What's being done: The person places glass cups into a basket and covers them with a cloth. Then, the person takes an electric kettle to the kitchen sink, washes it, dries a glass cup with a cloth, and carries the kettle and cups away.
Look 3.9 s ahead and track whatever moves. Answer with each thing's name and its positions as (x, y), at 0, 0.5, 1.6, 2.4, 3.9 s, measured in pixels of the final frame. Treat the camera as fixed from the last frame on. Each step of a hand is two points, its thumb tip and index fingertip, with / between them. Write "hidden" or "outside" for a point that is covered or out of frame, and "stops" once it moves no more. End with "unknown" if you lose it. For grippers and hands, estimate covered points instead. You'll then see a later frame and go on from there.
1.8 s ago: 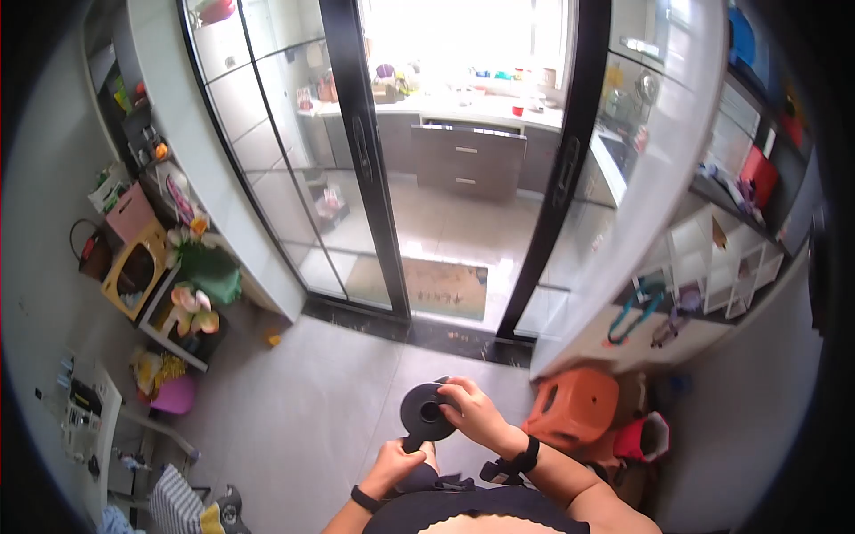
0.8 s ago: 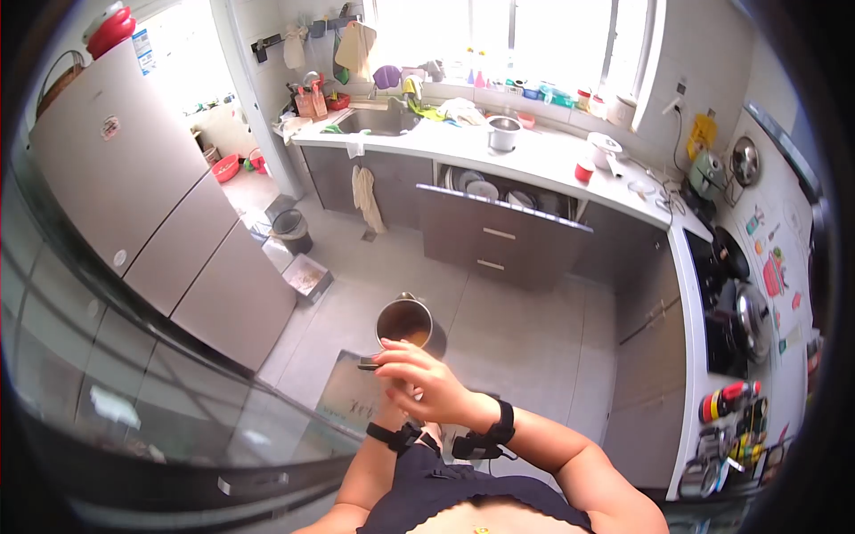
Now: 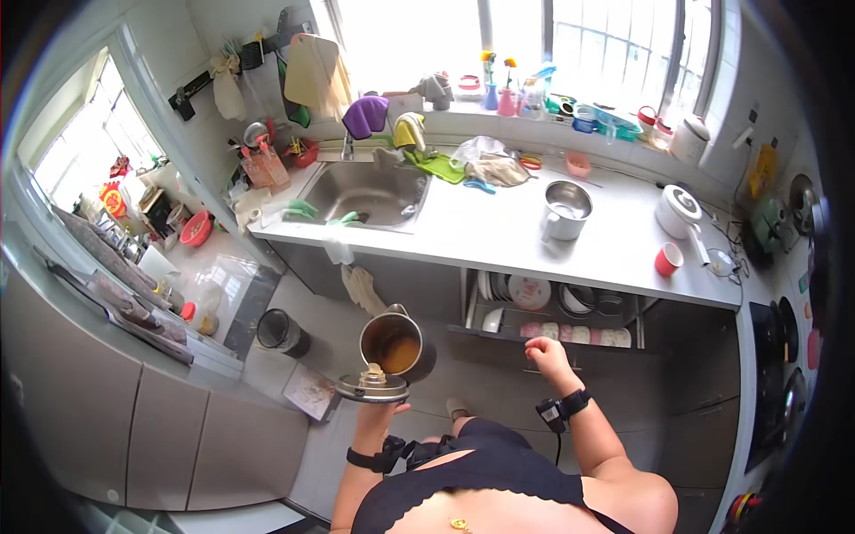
black electric kettle: (395, 351) (363, 218) (402, 162) stops
left hand: (398, 384)/(391, 373) (362, 241)/(361, 239) (399, 171)/(400, 177) stops
right hand: (528, 348)/(524, 344) (422, 216)/(421, 213) (441, 160)/(439, 157) (416, 113)/(422, 122) (438, 174)/(443, 160)

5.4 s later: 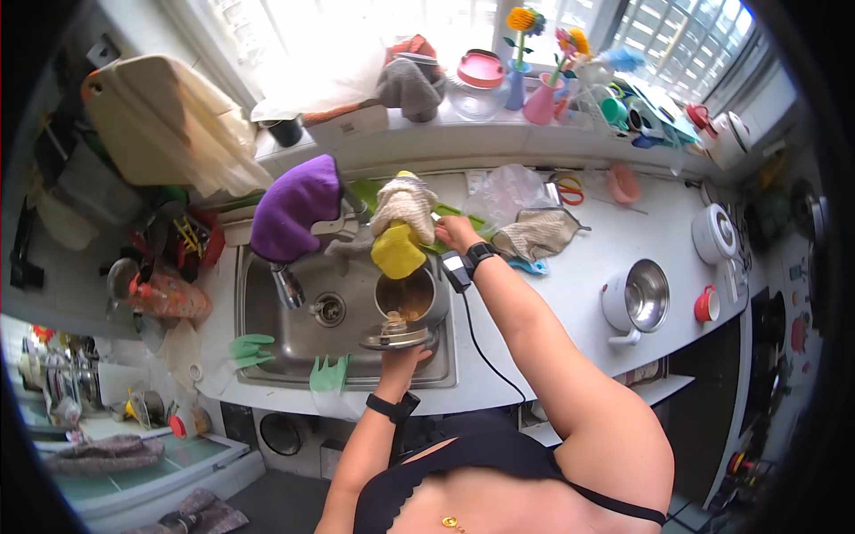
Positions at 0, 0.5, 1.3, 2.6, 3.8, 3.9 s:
black electric kettle: (410, 300) (424, 306) (480, 387) (506, 353) stops
left hand: (421, 335)/(417, 330) (423, 339)/(422, 342) (462, 416)/(462, 406) (491, 394)/(490, 386) stops
right hand: (437, 217)/(437, 218) (430, 206)/(430, 201) (601, 416)/(606, 410) (564, 182)/(561, 179) (599, 172)/(599, 172) (599, 190)/(597, 186)

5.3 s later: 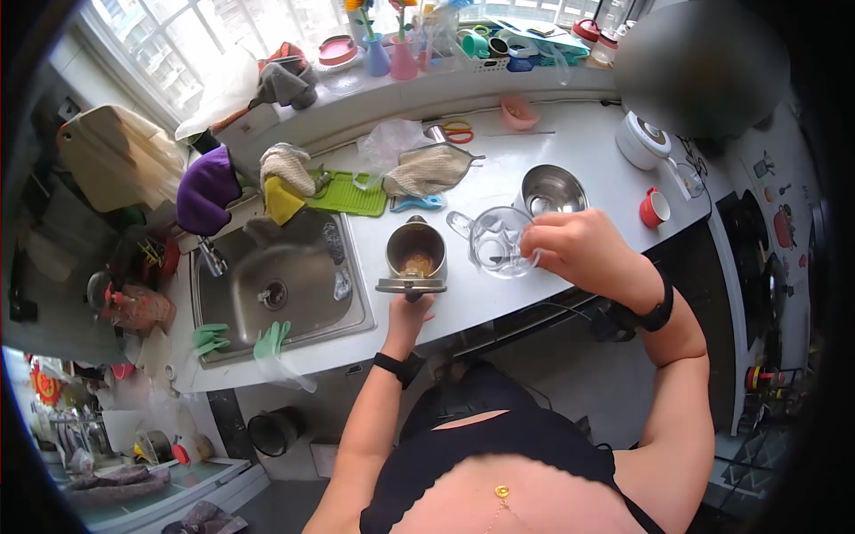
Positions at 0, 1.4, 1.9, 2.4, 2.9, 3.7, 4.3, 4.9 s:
clear glass cup: (502, 242) (244, 286) (248, 294) (256, 291) (242, 311) (293, 316) (245, 335) (236, 322)
long metal spoon: hidden hidden (269, 263) (267, 267) (281, 288) (320, 345) (304, 355) (297, 362)
left hand: (432, 288)/(430, 289) (240, 294)/(240, 291) (241, 298)/(245, 301) (246, 300)/(253, 303) (228, 315)/(230, 323) (294, 332)/(296, 331) (249, 350)/(251, 350) (225, 339)/(241, 347)
right hand: (537, 257)/(533, 250) (272, 230)/(267, 225) (268, 235)/(267, 229) (270, 246)/(274, 237) (266, 259)/(267, 250) (344, 370)/(338, 356) (427, 282)/(443, 249) (417, 216)/(419, 209)

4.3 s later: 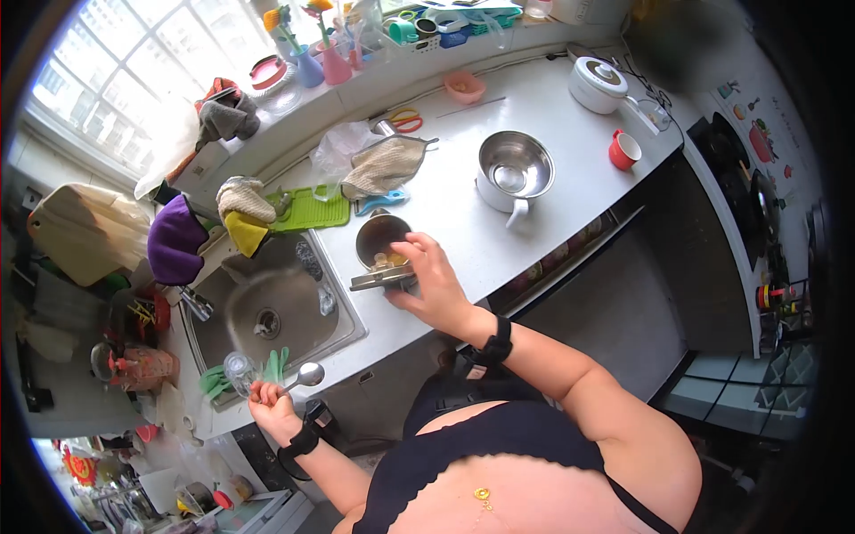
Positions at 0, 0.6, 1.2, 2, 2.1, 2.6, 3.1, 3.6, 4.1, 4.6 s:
clear glass cup: (242, 371) (229, 361) (278, 330) (304, 281) (299, 287) (267, 332) (236, 395) (193, 471) (174, 487) (156, 454)
red two-handled mug: (624, 150) (624, 150) (624, 150) (616, 129) (590, 115) (448, 250) (445, 265) stops
long metal spoon: (302, 378) (296, 386) hidden hidden hidden hidden hidden hidden hidden (185, 473)
left hand: (249, 384)/(251, 385) (223, 380)/(239, 384) (255, 315)/(267, 322) (289, 279)/(301, 290) (286, 286)/(296, 299) (261, 340)/(275, 349) (231, 415)/(253, 429) (195, 486)/(212, 495) (177, 499)/(189, 502) (160, 463)/(168, 465)
right hand: (395, 280)/(403, 244) (377, 215)/(379, 208) (590, 133)/(590, 127) (619, 140)/(621, 137) (602, 137)/(601, 133) (463, 265)/(460, 258) (456, 285)/(453, 279) (263, 438)/(260, 425) (176, 413)/(174, 400) (149, 407)/(151, 407)

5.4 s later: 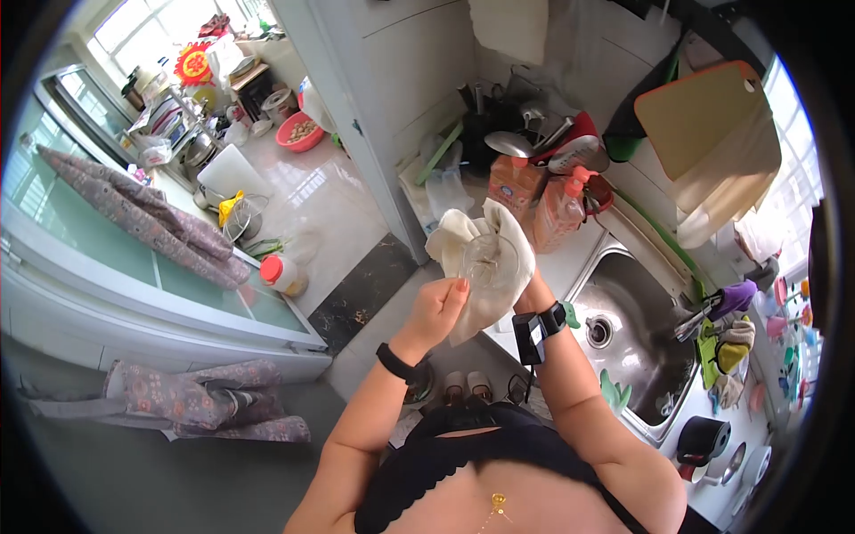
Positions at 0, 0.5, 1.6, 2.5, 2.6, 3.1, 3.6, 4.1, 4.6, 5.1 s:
black electric kettle: (703, 442) (703, 442) (703, 442) (703, 442) (703, 442) (707, 440) (708, 439) (711, 436) (702, 459) outside
clear glass cup: (489, 264) (461, 312) (435, 278) (620, 371) (622, 392) (637, 466) (683, 453) (696, 445) (690, 460) outside
red two-handled mug: (692, 471) (692, 471) (692, 471) (692, 471) (692, 471) (692, 471) (696, 467) (678, 461) (683, 471) (676, 475)
long metal spoon: (414, 334) (375, 324) (445, 337) hidden hidden hidden hidden hidden hidden hidden
cream drying cloth: (481, 267) (465, 331) (493, 274) (507, 244) stops
left hand: (466, 278)/(456, 300) (457, 314)/(453, 314) (414, 294)/(435, 313) (607, 399)/(605, 407) (614, 416)/(615, 420) (631, 478)/(633, 474) (678, 478)/(676, 476) (696, 462)/(694, 462) (687, 476)/(686, 476) outside
right hand: (509, 223)/(492, 223) (456, 353)/(449, 334) (521, 273)/(504, 270) (640, 436)/(640, 434) (677, 454)/(679, 453) (701, 455)/(705, 454) (699, 472)/(705, 468) (694, 473)/(700, 463) (699, 484)/(705, 473) (686, 496)/(683, 487)

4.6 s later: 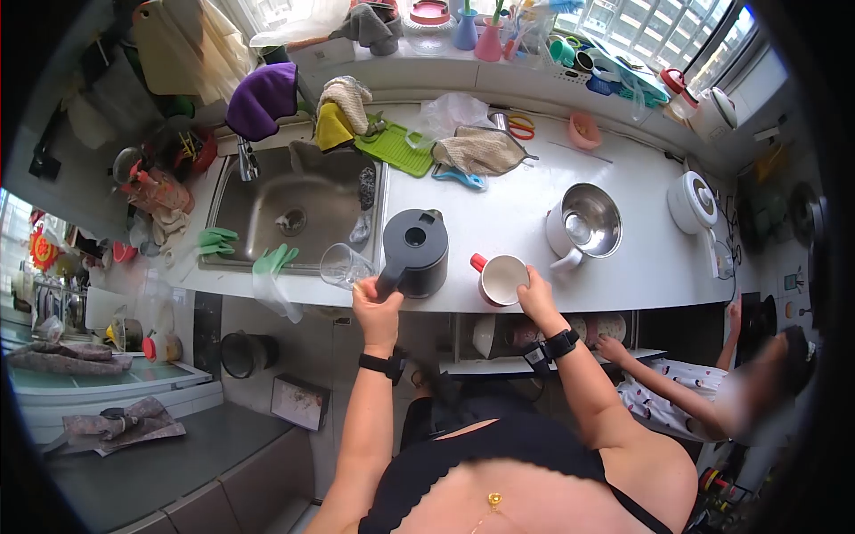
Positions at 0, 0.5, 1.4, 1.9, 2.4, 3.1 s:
black electric kettle: (414, 252) (366, 429) outside outside outside outside
clear glass cup: (346, 267) (310, 473) hidden hidden hidden outside
red two-handled mug: (502, 279) (445, 293) outside outside outside outside
left hand: (396, 288)/(374, 289) (374, 476)/(353, 492) outside outside unknown
right hand: (522, 282)/(526, 262) (457, 314)/(443, 304) outside outside unknown

